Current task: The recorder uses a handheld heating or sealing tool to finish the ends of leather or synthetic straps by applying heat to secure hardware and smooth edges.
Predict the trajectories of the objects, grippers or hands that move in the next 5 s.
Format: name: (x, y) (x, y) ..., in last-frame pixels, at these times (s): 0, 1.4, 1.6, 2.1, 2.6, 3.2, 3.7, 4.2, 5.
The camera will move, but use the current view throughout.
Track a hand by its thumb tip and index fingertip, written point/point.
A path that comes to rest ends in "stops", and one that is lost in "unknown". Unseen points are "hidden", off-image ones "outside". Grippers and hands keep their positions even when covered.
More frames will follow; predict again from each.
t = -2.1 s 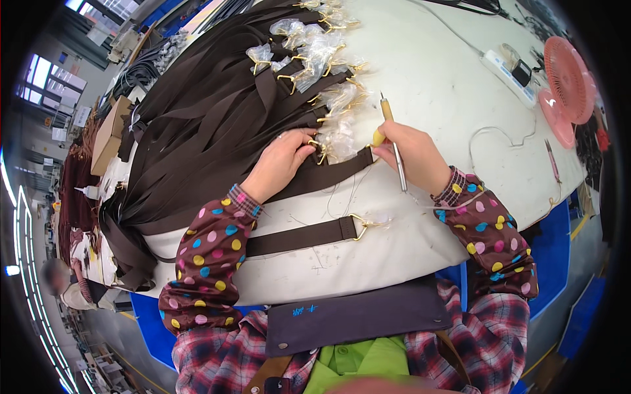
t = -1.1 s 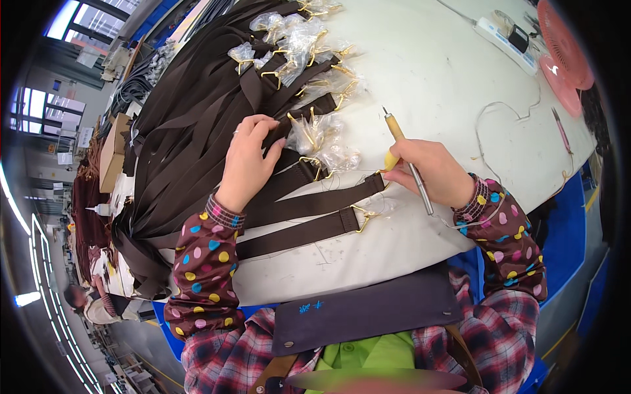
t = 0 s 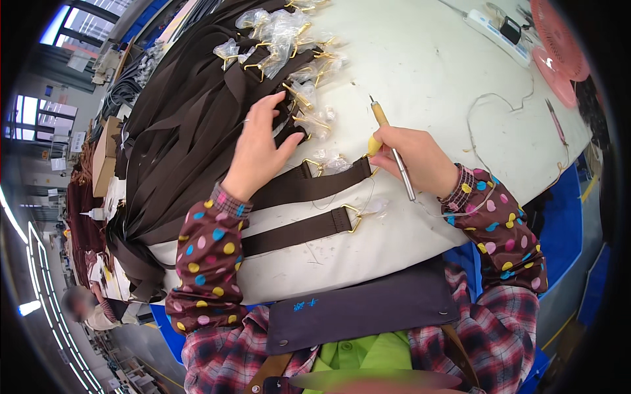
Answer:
corded heating pen with metal handle: (393, 150) (376, 151) (374, 156) (374, 148) (386, 137) (388, 147) (386, 149) (386, 150) (382, 146)
brown strap with gold hook: (301, 191) (319, 183) (312, 186) (329, 177) (330, 173) stops
left hand: (299, 131)/(284, 97) (307, 200)/(312, 174) (290, 195)/(299, 177) (338, 191)/(336, 173) (327, 174)/(322, 174) (327, 172)/(320, 173) (327, 171)/(320, 172) (327, 170)/(321, 173) (325, 192)/(323, 179)
right hand: (376, 159)/(381, 146) (360, 161)/(363, 146) (359, 166)/(361, 150) (357, 161)/(358, 141) (344, 153)/(343, 149) (345, 174)/(359, 159) (345, 175)/(357, 162) (345, 175)/(358, 162) (340, 170)/(355, 159)

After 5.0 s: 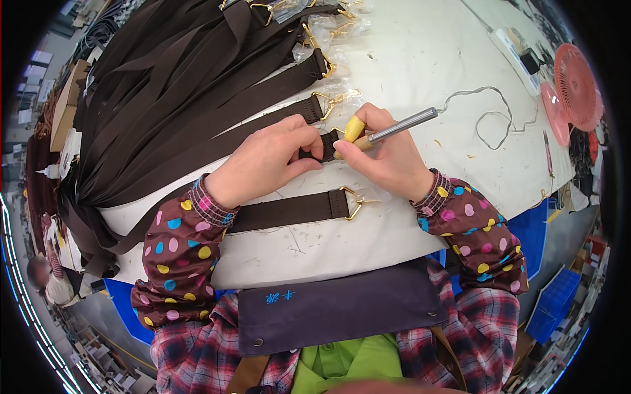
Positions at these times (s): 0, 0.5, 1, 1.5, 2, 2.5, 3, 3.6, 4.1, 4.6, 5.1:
corded heating pen with metal handle: (390, 130) (388, 131) (388, 132) (389, 126) (387, 127) (386, 127) (388, 122) (391, 119) (389, 121) (386, 122) (397, 116)
brown strap with gold hook: (326, 146) (328, 144) (329, 144) (314, 153) (316, 152) (317, 152) (315, 154) (317, 154) (318, 153) (318, 153) (308, 155)
right hand: (338, 146)/(357, 137) (337, 146)/(357, 136) (337, 144)/(358, 136) (338, 133)/(357, 124) (336, 133)/(357, 124) (336, 132)/(357, 123) (336, 131)/(354, 122) (336, 128)/(355, 122) (336, 130)/(354, 123) (335, 131)/(353, 122) (343, 123)/(362, 119)

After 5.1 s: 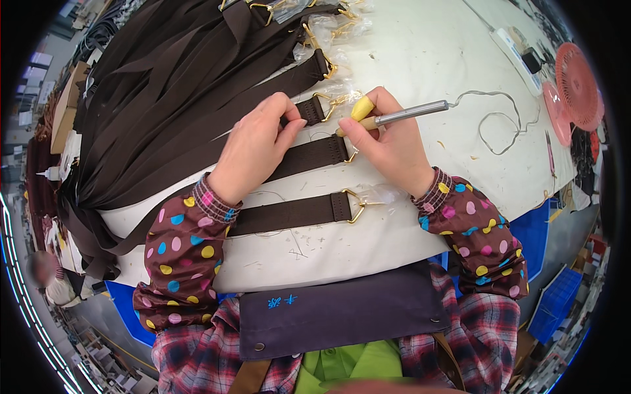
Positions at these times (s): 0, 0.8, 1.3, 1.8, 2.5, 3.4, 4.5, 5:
corded heating pen with metal handle: (394, 117) (397, 126) (393, 130) (389, 131) (396, 126) (393, 126) (388, 123) (406, 123)
brown strap with gold hook: (306, 158) (321, 151) (327, 144) (325, 143) (315, 156) (314, 154) (314, 154) (325, 168)
left hand: (307, 129)/(293, 124) (318, 159)/(313, 138) (319, 154)/(309, 146) (317, 149)/(310, 143) (320, 147)/(321, 140) (325, 143)/(319, 136) unknown
right hand: (340, 125)/(359, 121) (343, 139)/(359, 131) (339, 143)/(359, 135) (338, 145)/(356, 136) (344, 138)/(360, 133) (342, 139)/(358, 131) (337, 132)/(356, 122) (354, 123)/(371, 120)

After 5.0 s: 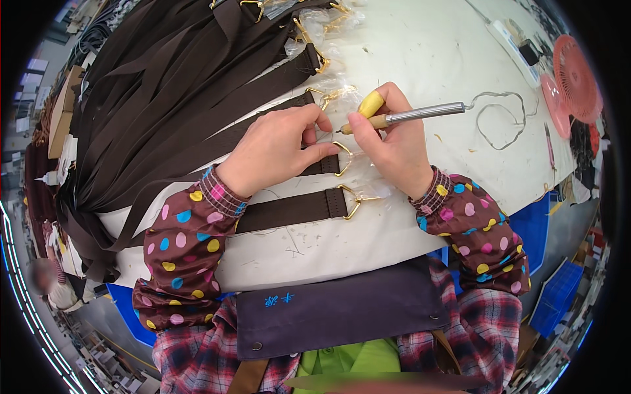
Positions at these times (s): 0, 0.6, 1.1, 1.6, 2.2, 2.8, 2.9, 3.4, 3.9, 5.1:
corded heating pen with metal handle: (402, 117) (397, 124) (393, 123) (399, 151) (392, 212) (368, 116) (371, 130) (366, 126) (373, 134) (359, 135)
brown strap with gold hook: (319, 164) (316, 164) (315, 163) (303, 160) (277, 218) (271, 240) stops
brown strap with gold hook: (227, 139) (227, 139) (227, 139) (227, 139) (227, 139) (291, 112) (290, 132) (305, 146) (314, 146) (301, 142)
left hand: (329, 152)/(320, 137) (326, 142)/(315, 137) (326, 141)/(315, 137) (299, 166)/(296, 144) (250, 239)/(262, 217) (302, 132)/(297, 103) (303, 145)/(296, 116) (318, 153)/(314, 138) (319, 155)/(310, 139) (318, 154)/(311, 144)
right hand: (348, 118)/(366, 115) (341, 133)/(360, 129) (340, 132)/(359, 128) (359, 142)/(364, 132) (370, 216)/(369, 201) (346, 109)/(348, 90) (349, 124)/(350, 105) (339, 131)/(344, 108) (347, 135)/(347, 116) (346, 124)/(341, 117)

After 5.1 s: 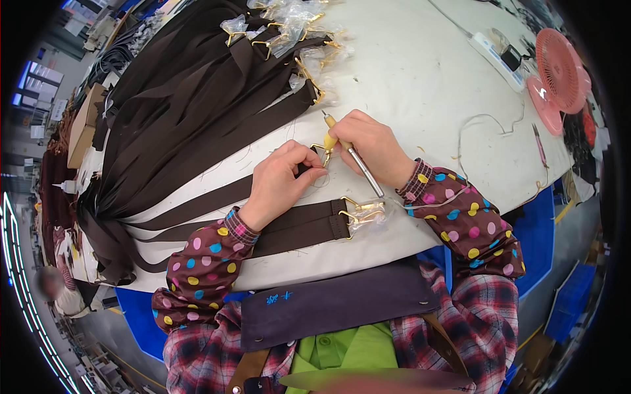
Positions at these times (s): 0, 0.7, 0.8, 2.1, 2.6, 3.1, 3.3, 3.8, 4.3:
corded heating pen with metal handle: (353, 154) (359, 154) (361, 152) (369, 138) (365, 139) stops
brown strap with gold hook: (306, 163) (268, 169) (271, 167) (317, 156) (316, 157) (317, 156) (310, 159) (316, 156) (315, 155)
left hand: (320, 173)/(314, 164) (228, 156)/(223, 150) (217, 157)/(209, 140) (309, 163)/(303, 158) (308, 163)/(304, 159) (306, 162)/(302, 157) (307, 168)/(306, 156) (308, 161)/(302, 155) unknown
right hand: (343, 145)/(337, 139) (341, 152)/(340, 141) (344, 152)/(342, 140) (328, 155)/(341, 143) stops

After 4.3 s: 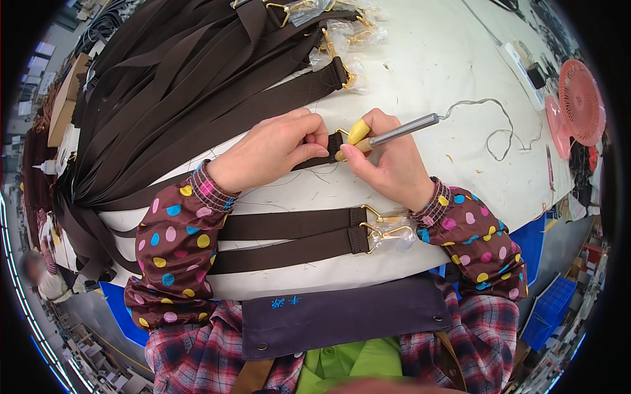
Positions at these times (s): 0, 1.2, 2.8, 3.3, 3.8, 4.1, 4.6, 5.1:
corded heating pen with metal handle: (390, 135) (395, 125) (391, 126) (403, 122) (420, 131) (423, 142) (399, 142) (393, 144)
brown strap with gold hook: (331, 147) (317, 154) (313, 155) (318, 151) (313, 149) (325, 149) stops
right hand: (343, 151)/(359, 137) (347, 133)/(362, 125) (341, 136)/(359, 124) (352, 129)/(369, 121) (370, 137)/(383, 124) (369, 141)/(384, 129) (347, 154)/(363, 143) (345, 156)/(361, 141)

